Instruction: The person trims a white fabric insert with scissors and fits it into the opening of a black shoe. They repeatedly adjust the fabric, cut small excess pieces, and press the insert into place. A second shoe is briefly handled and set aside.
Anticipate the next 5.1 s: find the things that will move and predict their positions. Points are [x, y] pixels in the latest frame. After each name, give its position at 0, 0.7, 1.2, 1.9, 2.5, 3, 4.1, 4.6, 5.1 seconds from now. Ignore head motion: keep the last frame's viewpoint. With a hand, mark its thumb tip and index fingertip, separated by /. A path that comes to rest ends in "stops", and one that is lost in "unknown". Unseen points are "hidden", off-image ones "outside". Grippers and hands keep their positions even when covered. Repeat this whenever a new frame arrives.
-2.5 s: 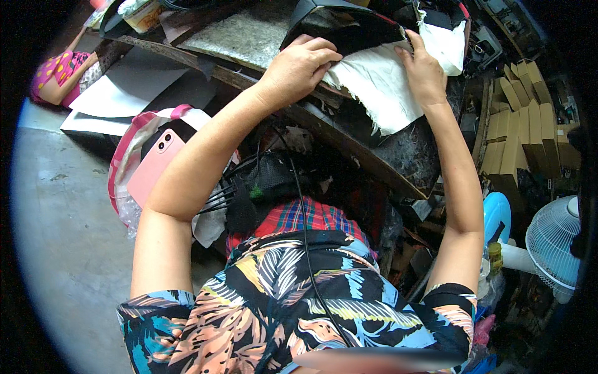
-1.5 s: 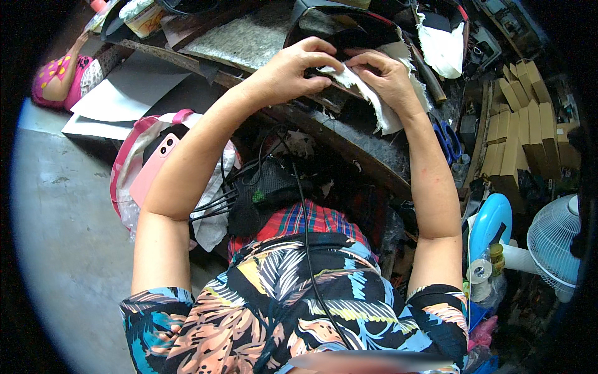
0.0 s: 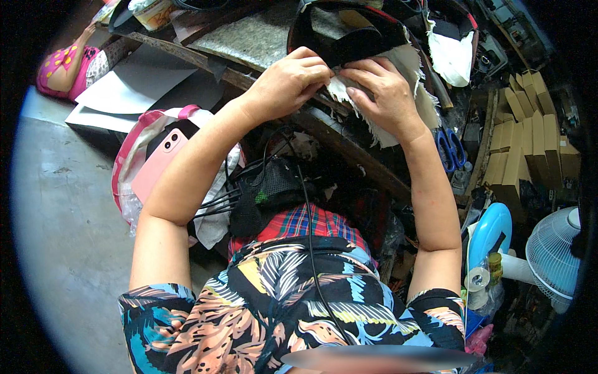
blue-handled scissors: [447, 140] [447, 140] [447, 140] [447, 140] [447, 140] [447, 140] [481, 134] [407, 89] [409, 74]
left hand: [322, 85]/[325, 79] [330, 62]/[328, 56] [327, 62]/[319, 56] [310, 68]/[310, 60] [319, 79]/[320, 63] [326, 92]/[335, 83] [328, 70]/[328, 64] stops
right hand: [352, 88]/[346, 70] [338, 95]/[343, 74] [337, 94]/[340, 75] [334, 100]/[321, 82] [337, 96]/[327, 82] [369, 69]/[364, 56] [471, 146]/[478, 125] [429, 103]/[434, 79] [425, 89]/[436, 68]

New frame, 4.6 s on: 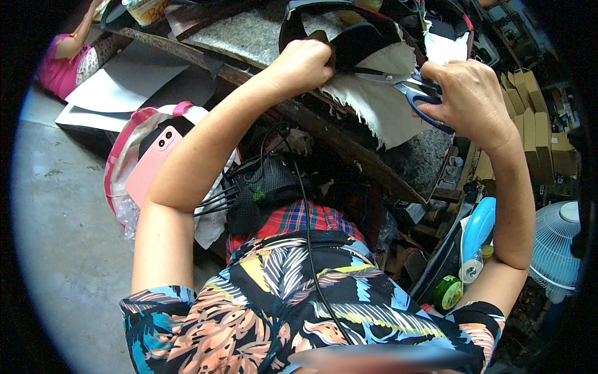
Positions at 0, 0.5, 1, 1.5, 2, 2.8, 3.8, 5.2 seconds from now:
black shoe upper with white fabric lining: [363, 58] [363, 59] [363, 65] [365, 73] [364, 68] [336, 65] [341, 72] [341, 72]
blue-handled scissors: [407, 88] [410, 73] [431, 112] [447, 148] stops
glue jar with blue rim: hidden hidden hidden hidden hidden outside outside [374, 1]
left hand: [327, 68]/[322, 64] [327, 66]/[322, 64] [320, 71]/[321, 67] [331, 99]/[340, 78] [338, 103]/[328, 80] [401, 163]/[417, 139] [409, 12]/[398, 22] outside
right hand: [427, 101]/[432, 78] [423, 88]/[434, 68] [445, 131]/[454, 112] [449, 150]/[457, 142] [411, 64]/[412, 51] [397, 68]/[394, 52] [460, 36]/[411, 2] [409, 13]/[385, 2]

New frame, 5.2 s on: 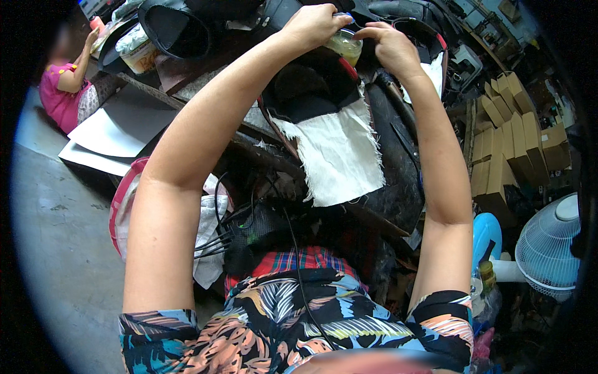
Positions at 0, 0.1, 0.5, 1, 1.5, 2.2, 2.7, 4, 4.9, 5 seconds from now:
black shoe upper with white fabric lining: [320, 117] [320, 117] [324, 111] [329, 101] [333, 98] [331, 99] [329, 98] [323, 104] [313, 121] [313, 121]
glue jar with blue rim: [344, 41] [345, 42] [335, 55] [335, 55] [335, 55] [335, 55] [335, 55] [335, 55] [335, 55] [343, 56]
left hand: [350, 21]/[336, 20] [351, 24]/[338, 22] [287, 76]/[297, 68] [292, 130]/[297, 121] [290, 119]/[295, 106] [285, 115]/[294, 102] [285, 116]/[291, 104] [287, 124]/[298, 115] [342, 50]/[344, 44] [349, 39]/[346, 30]
right hand: [381, 45]/[356, 38] [390, 48]/[364, 38] [362, 100]/[378, 49] [358, 108]/[342, 78] [313, 145]/[318, 122] [298, 156]/[308, 126] [304, 143]/[316, 122] [316, 155]/[318, 132] [364, 100]/[376, 73] [373, 94]/[382, 70]

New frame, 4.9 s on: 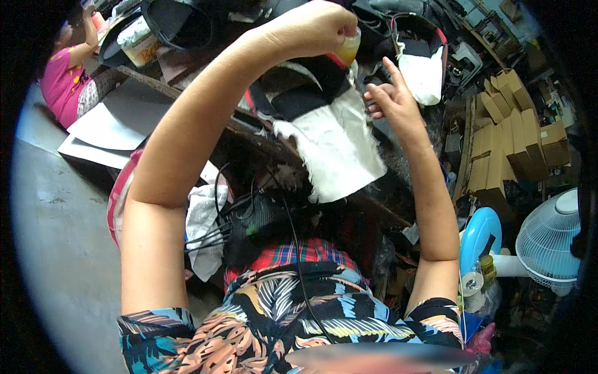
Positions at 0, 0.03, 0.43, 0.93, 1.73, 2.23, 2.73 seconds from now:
left hand: [344, 38]/[346, 32] [351, 28]/[348, 20] [357, 23]/[340, 15] [360, 34]/[359, 25] [337, 92]/[334, 79] [337, 83]/[334, 75] [308, 126]/[296, 104]
right hand: [365, 87]/[377, 62] [374, 82]/[383, 59] [382, 40]/[363, 29] [392, 43]/[370, 34] [352, 91]/[371, 65] [351, 91]/[367, 62] [362, 87]/[383, 56]

